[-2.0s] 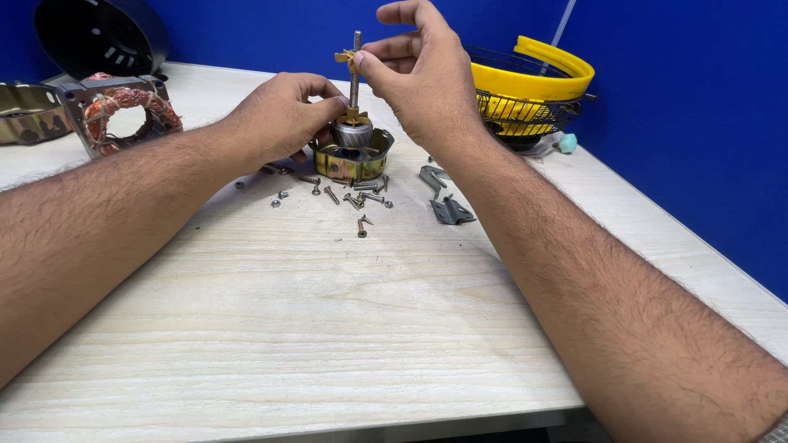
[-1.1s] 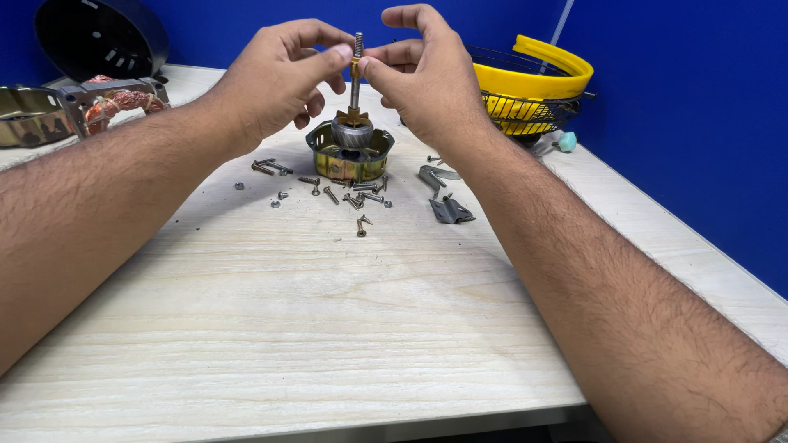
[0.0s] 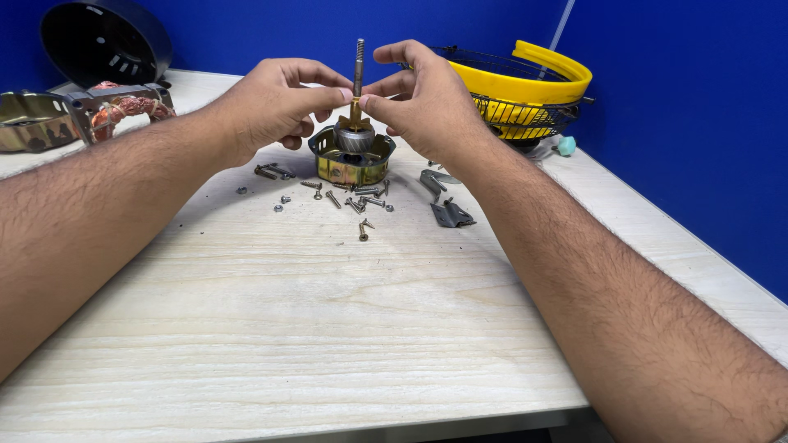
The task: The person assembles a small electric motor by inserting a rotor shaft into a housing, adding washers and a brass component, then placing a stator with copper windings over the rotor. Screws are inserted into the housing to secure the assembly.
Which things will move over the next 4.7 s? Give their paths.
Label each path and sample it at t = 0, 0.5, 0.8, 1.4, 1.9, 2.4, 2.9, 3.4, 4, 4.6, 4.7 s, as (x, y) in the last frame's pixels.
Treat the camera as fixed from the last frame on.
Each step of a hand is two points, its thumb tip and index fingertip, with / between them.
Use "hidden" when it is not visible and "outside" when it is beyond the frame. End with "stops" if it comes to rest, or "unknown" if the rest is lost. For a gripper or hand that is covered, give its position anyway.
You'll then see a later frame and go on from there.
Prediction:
black-handled screwdriver: hidden (499, 192) (499, 192) (499, 192) (507, 196) (585, 201) (559, 190) stops
small yellow plastic clip: hidden (458, 163) (458, 163) (458, 163) (458, 163) (458, 163) (458, 163) (458, 163) (452, 164) (506, 173) (509, 174)
left hand: (348, 98)/(350, 100) (322, 115)/(319, 125) (325, 137)/(330, 128) (311, 136)/(309, 124) (312, 137)/(309, 126) (310, 137)/(308, 127) (312, 137)/(310, 127) (309, 122)/(310, 126) stops
right hand: (369, 102)/(386, 57) (433, 115)/(435, 103) (474, 158)/(480, 144) (458, 166)/(450, 153) (458, 181)/(464, 163) (540, 173)/(559, 163) (506, 157)/(539, 134) (445, 156)/(441, 135) (457, 167)/(454, 154) (513, 162)/(532, 150) (527, 155)/(550, 143)

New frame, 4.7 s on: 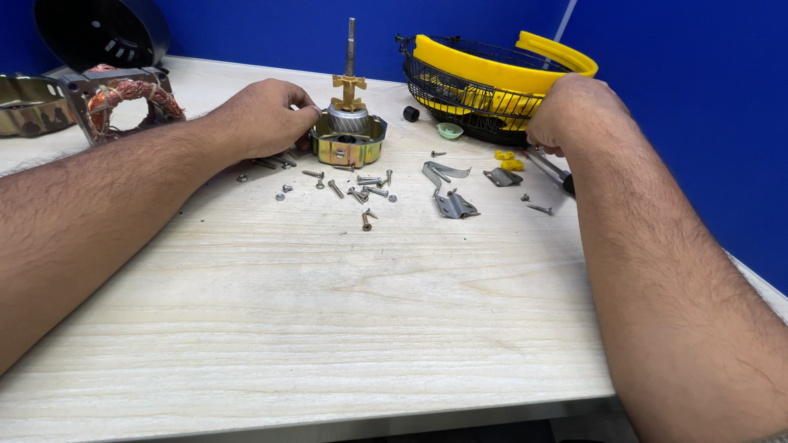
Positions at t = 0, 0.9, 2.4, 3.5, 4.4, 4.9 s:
grey metal bracket with bent strap: (453, 202) (453, 202) (457, 204) (490, 171) stops
left hand: (310, 113)/(306, 116) (310, 113)/(306, 116) (311, 114)/(308, 117) (311, 113)/(308, 116) (302, 105)/(299, 96) (173, 71)/(173, 37)
right hand: (531, 147)/(554, 134) (429, 179)/(431, 158) (454, 213)/(467, 196) (403, 144)/(408, 138) stops

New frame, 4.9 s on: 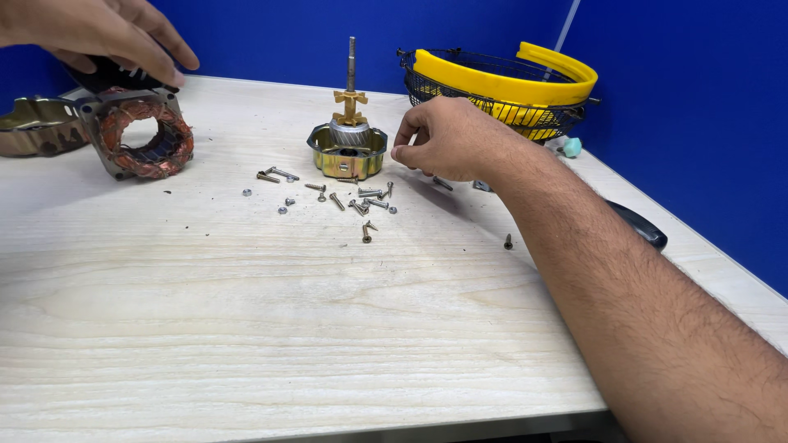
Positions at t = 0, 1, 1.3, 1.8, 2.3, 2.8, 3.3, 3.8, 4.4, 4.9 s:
stator with copper windings: (138, 133) (193, 132) (224, 125) (269, 41) (355, 9) outside outside (352, 54) stops
left hand: (180, 89)/(181, 58) (185, 153)/(182, 95) (227, 145)/(204, 82) (269, 34)/(253, 30) (353, 6)/outside outside (363, 11)/outside (350, 65)/(332, 54) (354, 67)/(337, 57) (354, 75)/(332, 59)
right hand: (398, 157)/(406, 148) (398, 156)/(404, 149) (398, 159)/(404, 150) (394, 112)/(402, 114) (381, 38)/(387, 10) (370, 11)/outside (376, 34)/outside (364, 78)/(384, 52) (368, 78)/(389, 55) (369, 80)/(389, 58)

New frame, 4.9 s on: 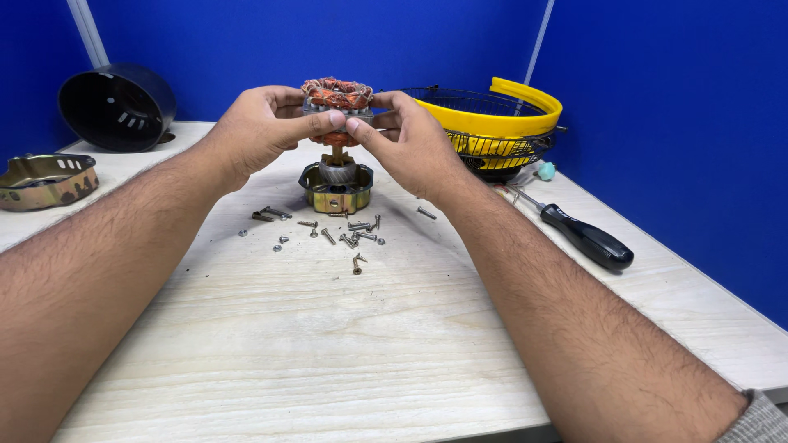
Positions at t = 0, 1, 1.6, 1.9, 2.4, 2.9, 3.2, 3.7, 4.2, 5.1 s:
stator with copper windings: (337, 111) (337, 131) (337, 143) (336, 158) (336, 158) (335, 159) (334, 159) (336, 159) (338, 166) (336, 166)
left hand: (338, 122)/(318, 107) (338, 141)/(312, 123) (339, 156)/(311, 135) (340, 170)/(305, 144) (344, 180)/(303, 148) (329, 170)/(307, 150) (328, 179)/(306, 151) (331, 179)/(302, 150) (333, 198)/(306, 160) (311, 205)/(296, 164)
right hand: (352, 125)/(370, 104) (353, 142)/(377, 118) (354, 153)/(376, 132) (353, 166)/(375, 144) (358, 174)/(376, 149) (358, 173)/(373, 147) (360, 170)/(373, 161) (364, 166)/(372, 159) (366, 174)/(370, 167) (378, 194)/(378, 142)

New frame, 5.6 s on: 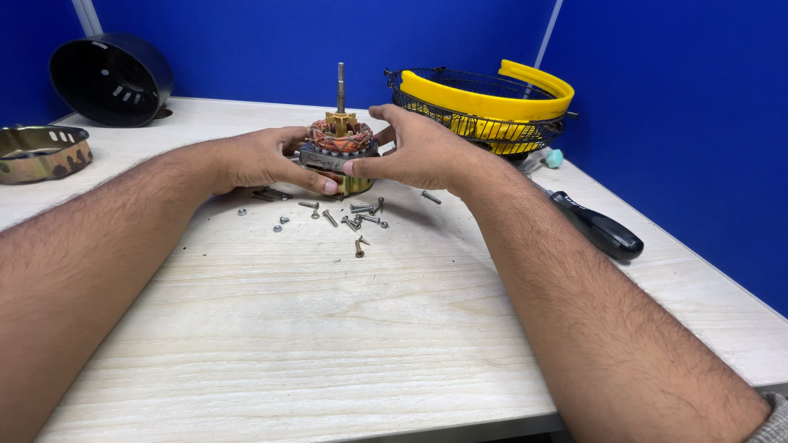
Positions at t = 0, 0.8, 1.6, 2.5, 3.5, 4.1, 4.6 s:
left hand: (335, 186)/(312, 145) (336, 188)/(310, 143) (277, 104)/(288, 112) (287, 100)/(289, 123) (308, 131)/(307, 134) (298, 150)/(313, 133) (331, 183)/(310, 147)
right hand: (350, 174)/(377, 115) (345, 172)/(379, 109) (351, 174)/(379, 108) (353, 175)/(379, 109) (383, 171)/(384, 120) (388, 179)/(393, 167) (369, 205)/(374, 197)

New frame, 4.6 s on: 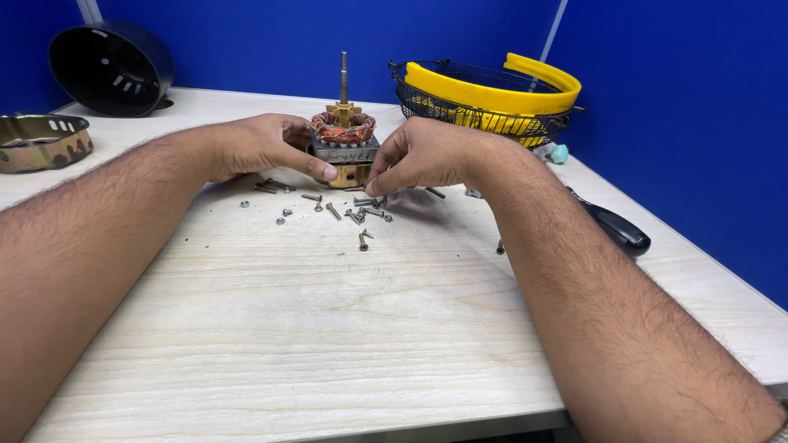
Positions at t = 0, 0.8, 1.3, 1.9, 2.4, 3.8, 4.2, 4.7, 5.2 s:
gold slotted motor end cover: (41, 143) (41, 143) (41, 143) (41, 143) (83, 143) (294, 123) stops
left hand: (335, 176)/(313, 140) (331, 176)/(309, 136) (333, 174)/(311, 138) (219, 111)/(212, 103) (94, 139)/(71, 133) (297, 150)/(288, 140) (300, 146)/(293, 131) (299, 146)/(293, 140) (302, 151)/(292, 142)
right hand: (373, 199)/(378, 191) (375, 211)/(380, 201) (374, 196)/(379, 191) (375, 207)/(381, 198) (367, 198)/(384, 195) (361, 200)/(383, 198) (362, 200)/(384, 199) (368, 192)/(383, 192) (390, 152)/(394, 148)

